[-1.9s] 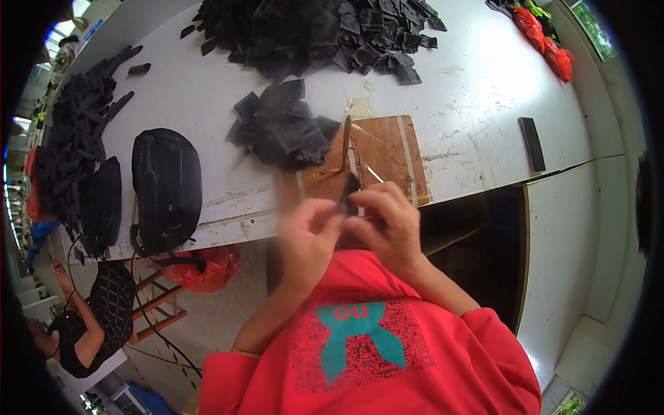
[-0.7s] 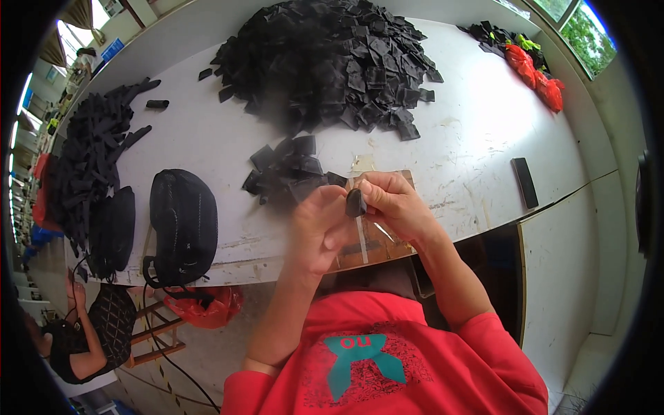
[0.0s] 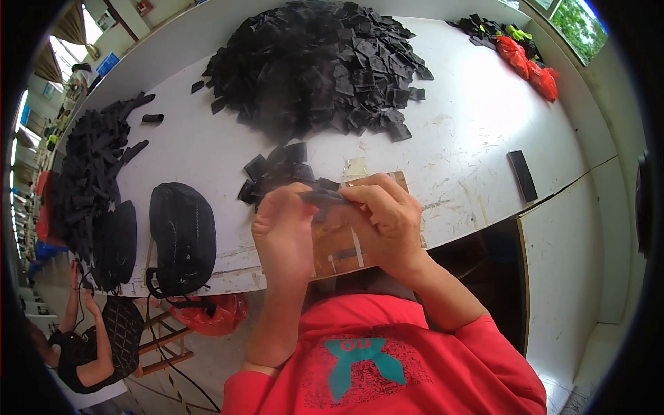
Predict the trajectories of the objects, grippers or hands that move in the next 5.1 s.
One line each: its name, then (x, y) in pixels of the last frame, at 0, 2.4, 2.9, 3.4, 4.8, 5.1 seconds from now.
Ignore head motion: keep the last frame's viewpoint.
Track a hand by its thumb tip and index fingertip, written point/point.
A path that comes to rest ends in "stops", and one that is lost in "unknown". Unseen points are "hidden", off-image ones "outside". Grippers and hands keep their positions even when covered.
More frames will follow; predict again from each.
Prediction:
small black fabric pouch: (325, 197) (363, 182) (369, 179) (455, 200) hidden hidden
right hand: (339, 208)/(347, 194) (366, 184)/(373, 193) (375, 183)/(368, 179) (456, 211)/(446, 205) (321, 273)/(323, 256) (332, 263)/(330, 255)

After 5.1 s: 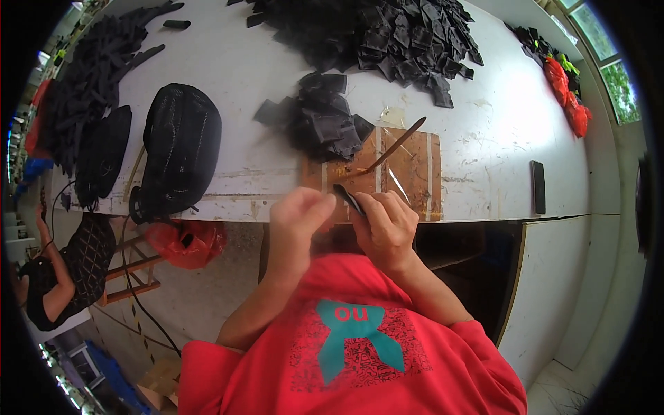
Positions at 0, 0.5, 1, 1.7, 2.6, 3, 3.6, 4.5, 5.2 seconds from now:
small black fabric pouch: (350, 200) (342, 209) (364, 190) (367, 186) (394, 147) (395, 124) (387, 131) (472, 214) hidden
small black fabric pouch: (268, 112) (268, 112) (268, 112) (268, 112) (268, 112) (268, 112) (268, 112) (269, 111) (368, 202)
left hand: (326, 199)/(327, 202) (328, 199)/(332, 200) (364, 199)/(360, 195) (353, 197)/(347, 178) (378, 128)/(382, 122) (401, 136)/(401, 88) (363, 122)/(370, 112) (259, 113)/(253, 110) (345, 190)/(346, 184)
right hand: (356, 207)/(359, 196) (350, 222)/(357, 195) (377, 193)/(375, 190) (375, 194)/(374, 183) (404, 114)/(392, 136) (425, 131)/(434, 109) (400, 141)/(407, 129) (477, 221)/(476, 229) (371, 225)/(370, 211)

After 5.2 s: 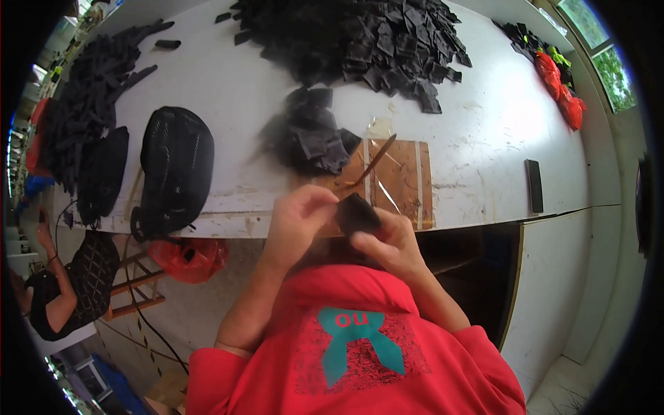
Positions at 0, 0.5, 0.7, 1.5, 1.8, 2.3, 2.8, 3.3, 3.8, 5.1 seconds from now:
small black fabric pouch: (357, 215) (360, 218) (366, 213) (371, 210) (351, 201) (358, 200) (376, 160) (369, 156) (368, 150) hidden
left hand: (332, 205)/(333, 199) (344, 209)/(347, 212) (348, 203)/(351, 207) (363, 214)/(358, 211) (345, 210)/(341, 205) (346, 198)/(343, 188) (361, 145)/(365, 128) (356, 149)/(353, 135) (358, 133)/(360, 126) (266, 125)/(258, 128)
right hand: (359, 237)/(359, 224) (358, 224)/(368, 223) (363, 218)/(373, 222) (373, 211)/(374, 208) (360, 214)/(360, 211) (377, 194)/(363, 200) (378, 122)/(367, 151) (379, 132)/(371, 160) (365, 174)/(388, 138) (433, 261)/(439, 267)

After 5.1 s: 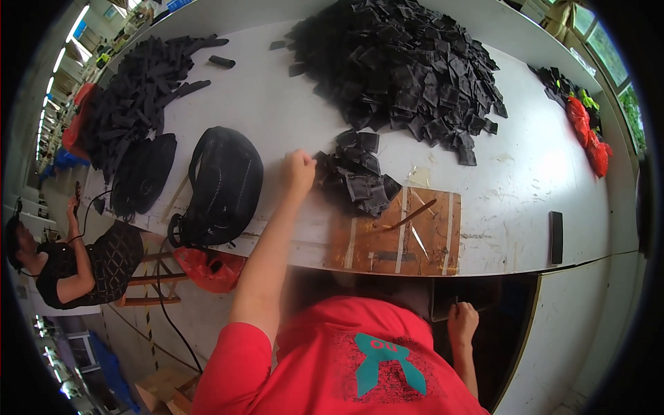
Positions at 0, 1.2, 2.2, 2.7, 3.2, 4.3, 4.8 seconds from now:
small black fabric pouch: (321, 161) (383, 246) (398, 238) (412, 220) (419, 209) (452, 196) (463, 277)
left hand: (313, 159)/(305, 161) (377, 249)/(376, 250) (387, 241)/(385, 222) (401, 210)/(409, 190) (415, 204)/(418, 181) (387, 206)/(382, 176) (358, 209)/(360, 207)
right hand: (452, 304)/(457, 311) (390, 243)/(403, 233) (408, 231)/(399, 244) (424, 190)/(416, 213) (429, 210)/(436, 196) (462, 200)/(461, 196) (469, 281)/(465, 286)

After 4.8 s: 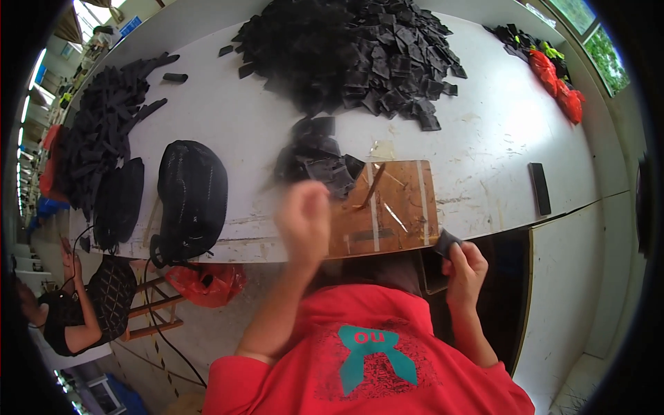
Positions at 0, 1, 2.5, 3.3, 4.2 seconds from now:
small black fabric pouch: (324, 127) (325, 163) (370, 176) (367, 173) (455, 226)
left hand: (319, 193)/(322, 191) (310, 159)/(310, 161) (347, 162)/(361, 153) (337, 165)/(344, 156) (297, 123)/(290, 122)
right hand: (454, 247)/(451, 252) (368, 256)/(368, 246) (368, 152)/(365, 174) (365, 193)/(384, 166) (464, 232)/(466, 241)

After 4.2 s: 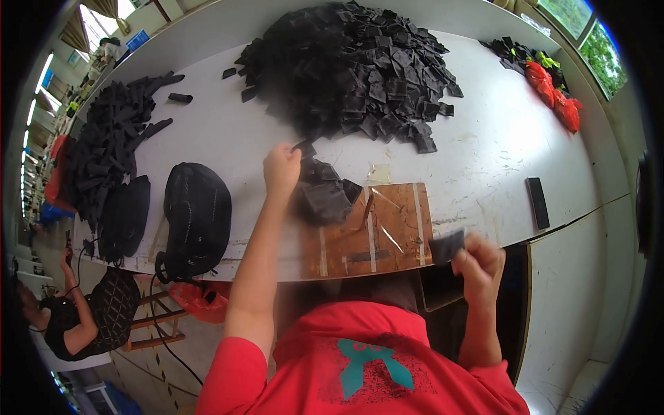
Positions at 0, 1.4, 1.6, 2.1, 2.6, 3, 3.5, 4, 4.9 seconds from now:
small black fabric pouch: (305, 149) (362, 238) (361, 241) (356, 245) (357, 252) (368, 239) (365, 203) (351, 192) (412, 180)
left hand: (297, 148)/(290, 147) (351, 247)/(347, 246) (347, 249)/(344, 248) (355, 258)/(352, 256) (345, 254)/(341, 240) (349, 230)/(351, 215) (355, 198)/(340, 167) (315, 181)/(324, 184) (297, 176)/(297, 170)
right hand: (456, 253)/(459, 262) (356, 259)/(367, 263) (357, 263)/(367, 253) (357, 267)/(365, 259) (368, 249)/(365, 248) (384, 211)/(382, 233) (380, 193)/(380, 188) (360, 208)/(375, 188) (412, 190)/(415, 196)

